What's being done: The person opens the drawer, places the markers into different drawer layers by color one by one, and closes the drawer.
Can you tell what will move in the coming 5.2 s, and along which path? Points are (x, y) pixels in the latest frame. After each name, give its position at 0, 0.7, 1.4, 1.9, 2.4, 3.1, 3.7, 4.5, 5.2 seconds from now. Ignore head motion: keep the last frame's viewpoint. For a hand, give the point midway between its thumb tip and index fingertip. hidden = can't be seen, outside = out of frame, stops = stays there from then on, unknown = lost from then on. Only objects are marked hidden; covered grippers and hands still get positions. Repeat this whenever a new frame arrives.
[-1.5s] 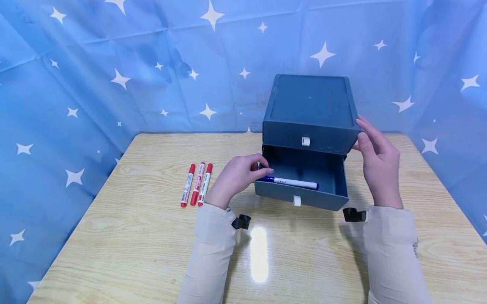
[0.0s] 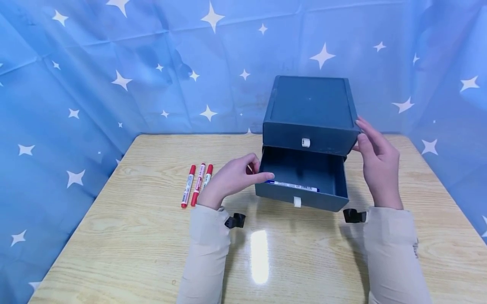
dark teal drawer with white pull tab: (301, 191) (301, 191) (302, 181) (302, 175) (303, 169) (303, 166) (303, 162) stops
left hand: (269, 176) (266, 184) (268, 176) (269, 171) (271, 164) (273, 160) (274, 158) (281, 166) (289, 178)

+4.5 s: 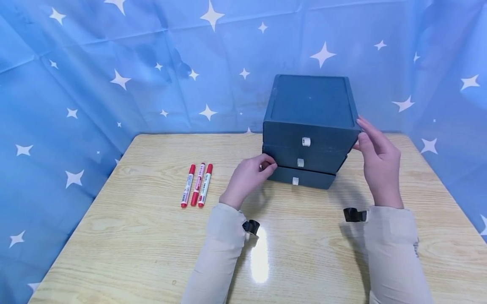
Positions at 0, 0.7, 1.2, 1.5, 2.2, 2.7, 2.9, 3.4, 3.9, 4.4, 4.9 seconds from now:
dark teal drawer with white pull tab: (298, 177) (298, 177) (298, 177) (298, 177) (299, 178) (298, 180) (298, 182) (297, 185) (297, 191) (296, 194) (296, 198)
left hand: (281, 166) (289, 177) (297, 186) (302, 190) (308, 190) (308, 192) (308, 194) (309, 201) (310, 206) (307, 212) (303, 215)

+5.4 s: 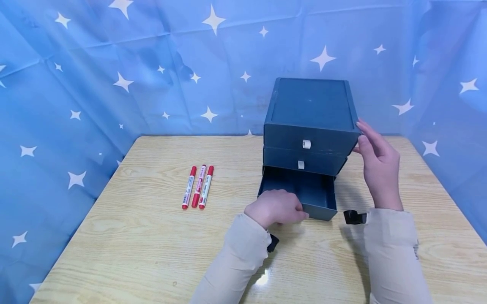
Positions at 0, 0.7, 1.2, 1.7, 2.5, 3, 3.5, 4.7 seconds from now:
red-capped white marker with dark lettering: (206, 187) (206, 187) (206, 187) (206, 187) hidden hidden hidden (220, 182)
left hand: (305, 220) (301, 205) (280, 187) (268, 175) (246, 162) (237, 163) (236, 166) (232, 174)

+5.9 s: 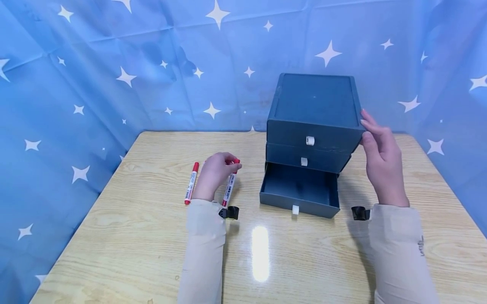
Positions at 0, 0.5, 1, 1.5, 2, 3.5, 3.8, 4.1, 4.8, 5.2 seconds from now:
red-capped white marker with dark lettering: (231, 183) (234, 183) (238, 179) (242, 176) (245, 166) (282, 174) (285, 178) (288, 181) (294, 186) (295, 189)
left hand: (246, 165) (247, 165) (247, 164) (247, 163) (247, 154) (271, 164) (276, 168) (280, 171) (285, 176) (283, 179)

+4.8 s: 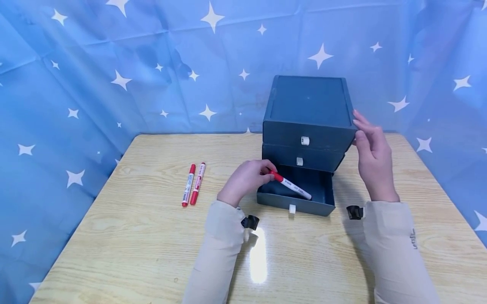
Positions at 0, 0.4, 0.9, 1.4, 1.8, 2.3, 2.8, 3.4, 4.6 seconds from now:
red-capped white marker with pink label: (198, 183) (198, 183) (198, 183) (198, 183) (198, 183) (198, 183) (198, 183) (198, 183) (216, 177)
left hand: (281, 176) (279, 179) (278, 182) (278, 182) (277, 180) (265, 178) (252, 169) (232, 157) (227, 170)

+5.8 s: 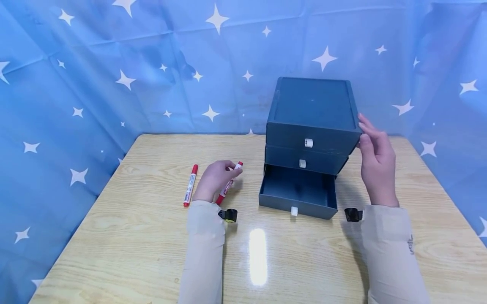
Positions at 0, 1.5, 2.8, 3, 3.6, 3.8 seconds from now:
red-capped white marker with pink label: (229, 184) (246, 171) (276, 174) (278, 178) (281, 183) (285, 187)
left hand: (245, 171) (252, 163) (268, 169) (272, 172) (275, 177) (277, 179)

